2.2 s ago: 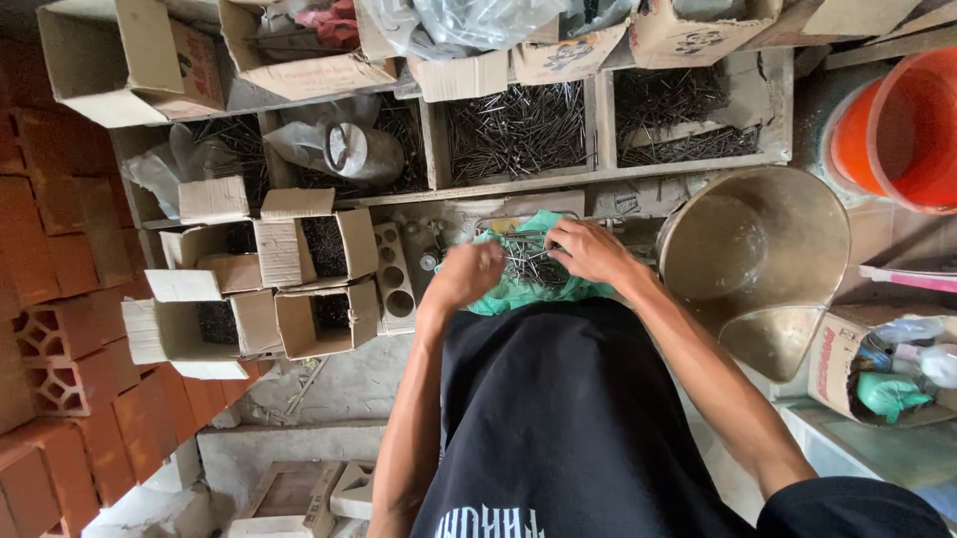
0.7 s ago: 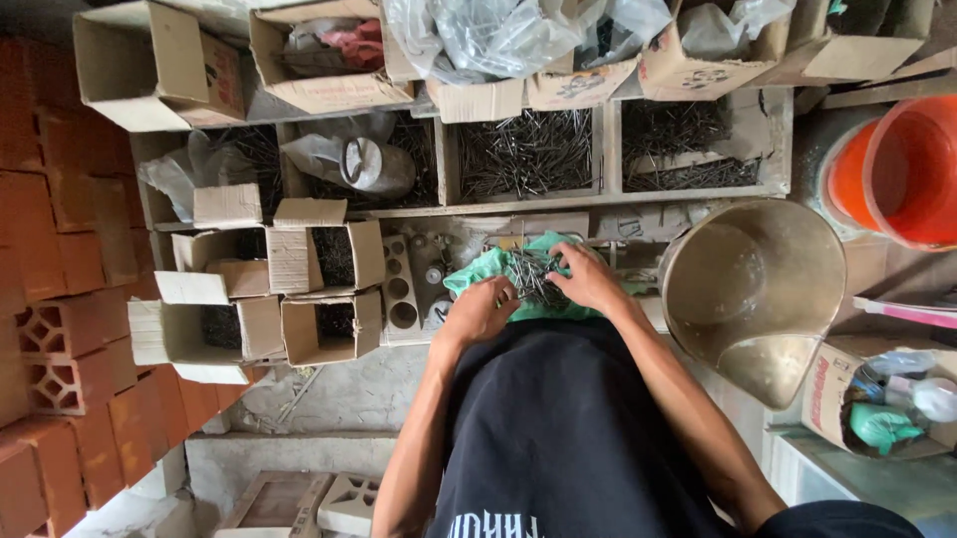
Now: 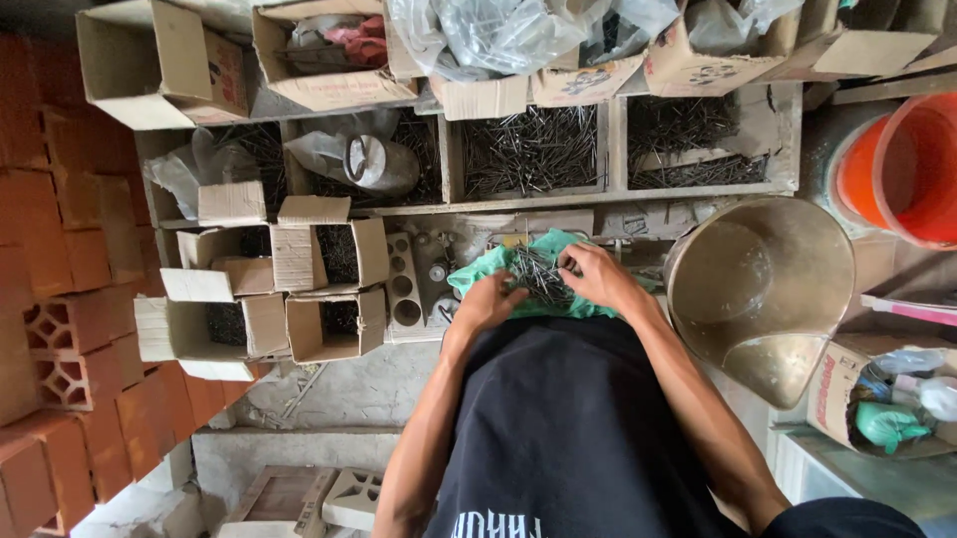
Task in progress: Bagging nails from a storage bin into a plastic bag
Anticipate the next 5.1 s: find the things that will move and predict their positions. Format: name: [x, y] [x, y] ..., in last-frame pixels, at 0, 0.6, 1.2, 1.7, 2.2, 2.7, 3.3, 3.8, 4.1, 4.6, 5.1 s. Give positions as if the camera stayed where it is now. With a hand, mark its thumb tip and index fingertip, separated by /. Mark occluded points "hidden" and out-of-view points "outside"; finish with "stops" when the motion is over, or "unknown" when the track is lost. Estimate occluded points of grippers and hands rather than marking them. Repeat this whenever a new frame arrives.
bunch of steel nails: [535, 275] [539, 275] [533, 274] [533, 270] [533, 272] [533, 277] [556, 288] [535, 273] [534, 270] [555, 284] [540, 280]
left hand: [530, 293]/[515, 281] [516, 285]/[511, 277] [520, 283]/[519, 259] [523, 285]/[518, 266] [515, 287]/[515, 274] [533, 222]/[509, 223] [554, 280]/[562, 282] [522, 277]/[524, 253] [530, 280]/[523, 265] [571, 280]/[586, 263] [550, 269]/[540, 241]
right hand: [563, 272]/[565, 267] [587, 282]/[589, 270] [544, 277]/[547, 258] [549, 275]/[548, 272] [553, 272]/[551, 265] [549, 271]/[550, 264] [561, 243]/[555, 247] [548, 273]/[551, 265] [545, 280]/[550, 277] [562, 249]/[551, 244] [543, 275]/[542, 266]

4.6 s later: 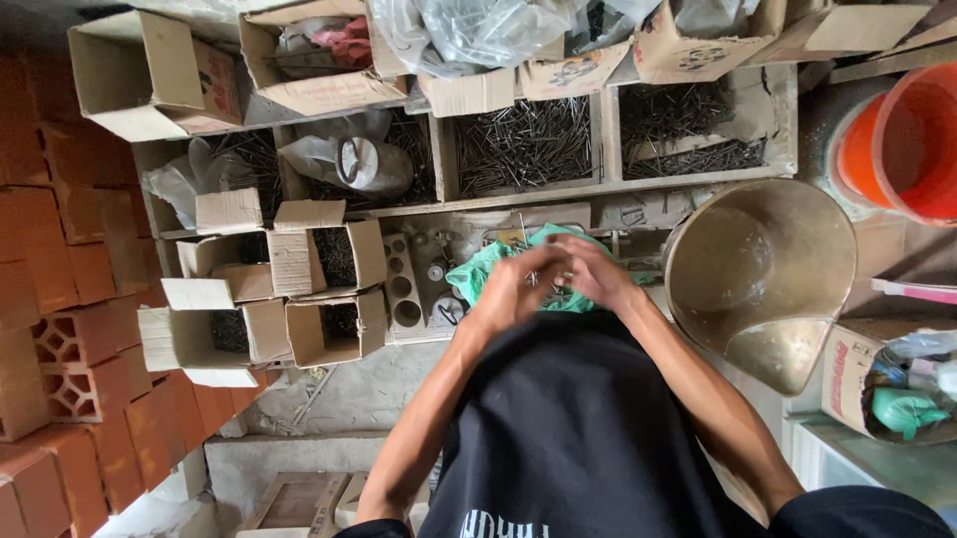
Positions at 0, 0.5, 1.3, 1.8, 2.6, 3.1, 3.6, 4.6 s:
bunch of steel nails: [550, 278] [537, 275] [538, 276] [525, 272] [530, 269] [538, 279] [526, 272] [535, 276]
left hand: [565, 272]/[579, 255] [545, 264]/[535, 237] [528, 277]/[533, 264] [515, 231]/[499, 218] [521, 279]/[521, 272] [569, 281]/[572, 272] [489, 248]/[488, 234] [536, 231]/[517, 241]
right hand: [557, 243]/[547, 239] [541, 271]/[540, 262] [547, 276]/[547, 268] [545, 279]/[548, 278] [539, 265]/[545, 255] [554, 285]/[552, 247] [546, 274]/[546, 266] [573, 211]/[575, 207]

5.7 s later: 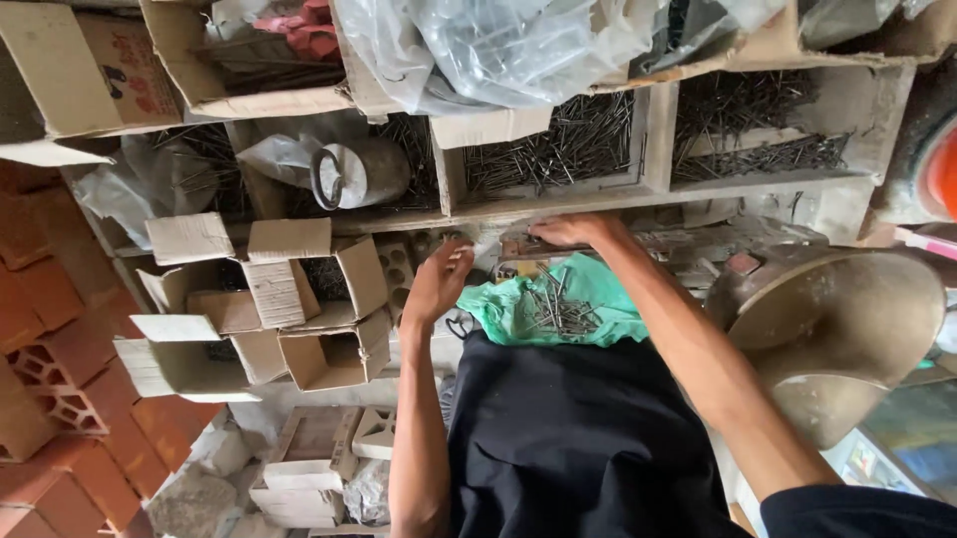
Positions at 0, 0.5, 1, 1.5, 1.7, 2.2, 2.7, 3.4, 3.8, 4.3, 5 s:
left hand: [471, 253]/[473, 243] [477, 255]/[478, 246] [482, 249]/[487, 240] [523, 245]/[523, 236] [548, 251]/[538, 246] [556, 239]/[539, 238] [566, 247]/[548, 231] [549, 242]/[556, 218] [529, 250]/[523, 228] [536, 318]/[543, 302] [513, 316]/[485, 281]
right hand: [545, 233]/[544, 228] [525, 228]/[532, 237] [538, 230]/[539, 234] [541, 236]/[554, 238] [538, 236]/[550, 236] [525, 236]/[540, 236] [551, 235]/[545, 226] [578, 218]/[555, 218] [594, 216]/[596, 195] [558, 297]/[571, 295] [557, 301]/[566, 297]

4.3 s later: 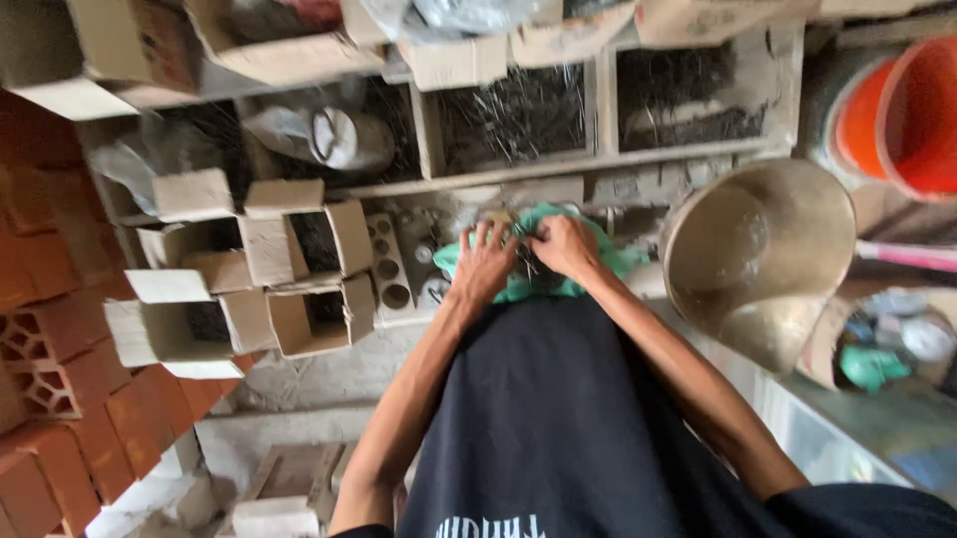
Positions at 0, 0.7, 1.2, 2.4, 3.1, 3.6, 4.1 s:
green plastic bag: [535, 254] [532, 262] [523, 257] [527, 253] [519, 265] [533, 252] [541, 251]
left hand: [509, 263]/[513, 245] [485, 241]/[459, 212] [508, 275]/[507, 261] [500, 282]/[494, 284] [472, 268]/[474, 276] [525, 286]/[515, 280] [523, 272]/[521, 260]
right hand: [527, 241]/[539, 242] [525, 238]/[534, 239] [540, 261]/[546, 248] [567, 274]/[581, 264] [518, 243]/[529, 232] [529, 243]/[533, 232] [525, 281]/[527, 275]

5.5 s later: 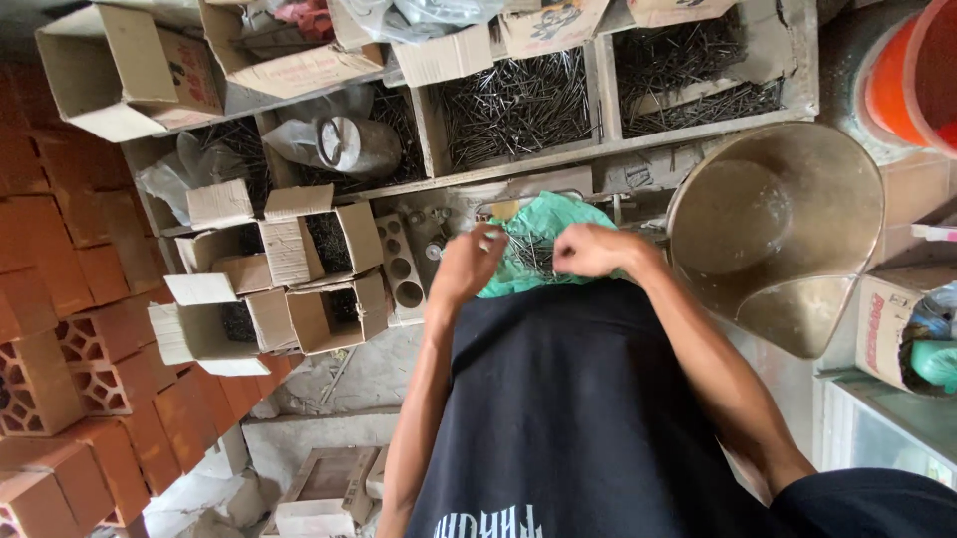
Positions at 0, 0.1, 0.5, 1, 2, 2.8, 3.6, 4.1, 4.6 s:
left hand: [509, 242]/[508, 233] [520, 260]/[513, 251] [511, 265]/[513, 252] [508, 283]/[501, 282] [517, 248]/[506, 258] [506, 240]/[500, 248] [512, 267]/[514, 259] [509, 289]/[501, 291] [507, 250]/[510, 229]
right hand: [557, 267]/[561, 274] [541, 230]/[537, 238] [550, 257]/[554, 249] [537, 218]/[545, 189] [562, 270]/[571, 262] [532, 263]/[548, 256] [550, 261]/[559, 260] [543, 181]/[556, 147] [560, 264]/[562, 251]

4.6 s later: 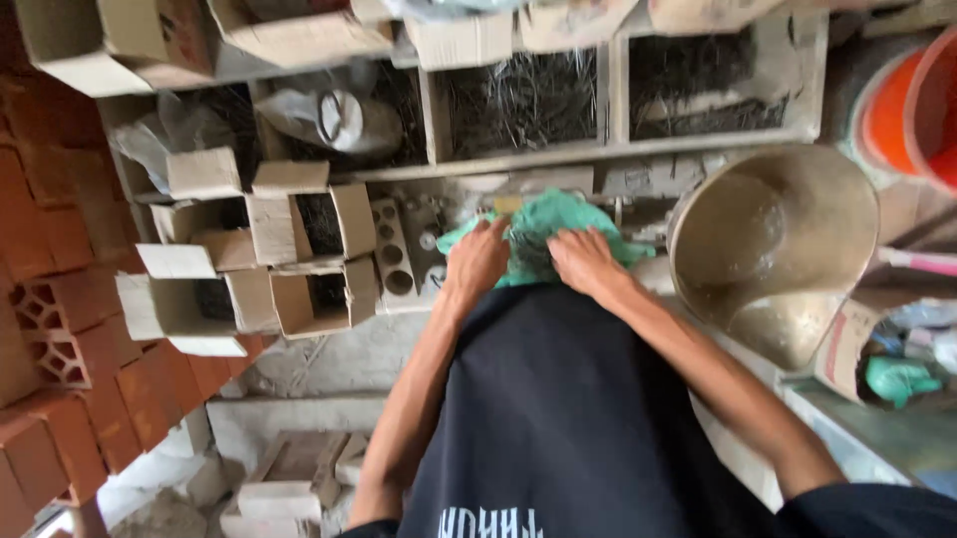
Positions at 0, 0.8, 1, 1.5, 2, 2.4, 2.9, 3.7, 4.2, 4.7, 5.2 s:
left hand: [505, 245]/[508, 224] [499, 226]/[485, 212] [515, 246]/[523, 233] [493, 277]/[485, 277] [496, 210]/[493, 187] [511, 266]/[509, 255] [502, 263]/[494, 264] [503, 264]/[504, 258] [506, 254]/[497, 241] [497, 240]/[504, 228] [502, 236]/[504, 227]
right hand: [553, 263]/[556, 250] [568, 253]/[564, 236] [572, 252]/[566, 234] [577, 270]/[584, 257] [542, 263]/[551, 249] [551, 262]/[542, 247] [539, 216]/[561, 179] [535, 246]/[548, 240] [527, 240]/[536, 234] [555, 256]/[561, 247] [554, 259]/[567, 257]

